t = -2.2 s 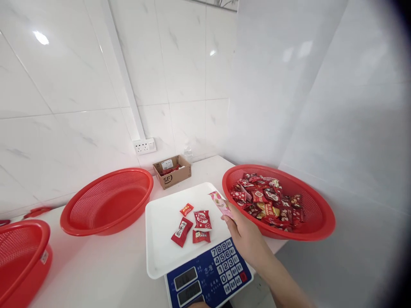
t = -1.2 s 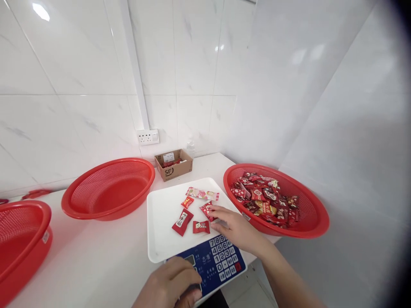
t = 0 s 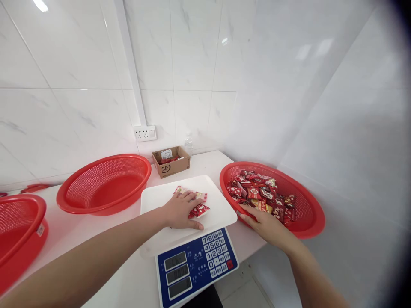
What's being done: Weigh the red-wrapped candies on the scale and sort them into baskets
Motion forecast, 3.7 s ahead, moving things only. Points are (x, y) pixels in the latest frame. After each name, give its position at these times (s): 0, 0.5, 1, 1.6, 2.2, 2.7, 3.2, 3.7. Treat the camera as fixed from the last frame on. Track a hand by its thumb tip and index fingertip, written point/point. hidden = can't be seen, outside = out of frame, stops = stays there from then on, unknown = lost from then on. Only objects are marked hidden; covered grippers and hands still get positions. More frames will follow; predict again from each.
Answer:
long pink candy packet: (191, 193) (191, 193) (191, 193) (191, 193) (199, 192) (188, 189) (192, 190) (145, 173)
oblong red candy with white label: hidden (176, 208) (164, 193) hidden hidden hidden hidden hidden
square red-and-white candy packet: (200, 210) (200, 210) (200, 210) (200, 210) (201, 210) (195, 201) (191, 202) (139, 179)
small red candy with pale label: (187, 221) (187, 221) (187, 221) (187, 221) hidden hidden (183, 219) (137, 193)
left hand: (205, 228)/(203, 199) (179, 221)/(182, 201) (164, 198)/(165, 190) (185, 200)/(182, 185) (212, 219)/(206, 203) (206, 206)/(198, 189) (196, 204)/(198, 198) (149, 177)/(152, 174)

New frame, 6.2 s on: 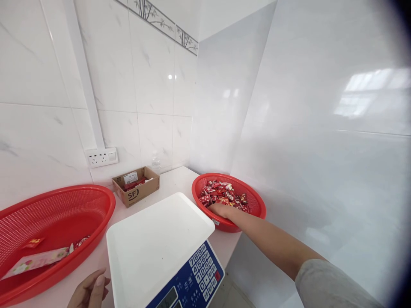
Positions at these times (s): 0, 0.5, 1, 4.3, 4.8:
small orange-red candy: hidden (214, 195) (186, 198) (169, 225) (169, 225)
right hand: (207, 211)/(208, 219) (211, 197)/(212, 196) (187, 200)/(187, 198) (211, 206)/(213, 205) (210, 196)/(212, 199)

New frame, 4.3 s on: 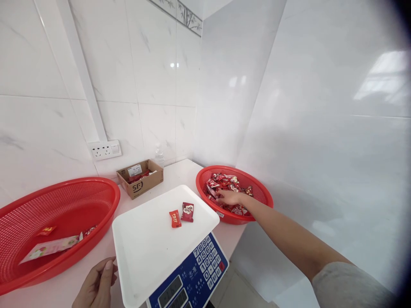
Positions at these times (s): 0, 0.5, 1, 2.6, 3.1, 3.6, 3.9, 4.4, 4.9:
square red-and-white candy packet: hidden (212, 188) (150, 241) (150, 241) (150, 241) (150, 241) (151, 244) (161, 237) (159, 246)
red candy packet with white dots: hidden (216, 193) (185, 221) (181, 236) stops
small orange-red candy: hidden hidden hidden hidden (209, 186) (170, 195) (170, 195) (167, 205) (164, 216)
right hand: (215, 198)/(217, 197) (214, 188)/(216, 192) (179, 202)/(178, 201) unknown

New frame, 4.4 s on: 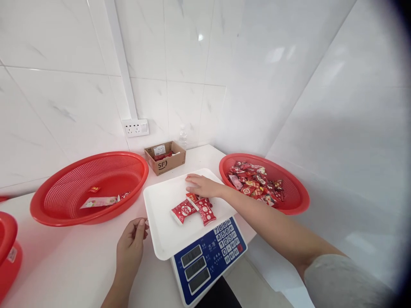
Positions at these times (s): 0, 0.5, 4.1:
square red-and-white candy packet: (184, 210) (182, 217) (195, 211)
small orange-red candy: (192, 182) (189, 192) (187, 193)
red plastic basket with sticker: (6, 248) (6, 248) (101, 193)
left hand: (145, 219)/(147, 221) (143, 219)/(146, 222) (149, 204)/(144, 189)
right hand: (186, 190)/(184, 181) (183, 230)/(173, 212) (257, 197)/(251, 197)

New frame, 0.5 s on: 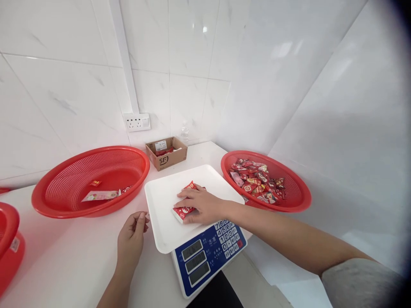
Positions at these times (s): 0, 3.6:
square red-and-white candy packet: (183, 211) (196, 206)
red plastic basket with sticker: (8, 240) (102, 184)
left hand: (145, 213)/(147, 215) (150, 198)/(145, 183)
right hand: (184, 224)/(174, 206) (258, 194)/(253, 193)

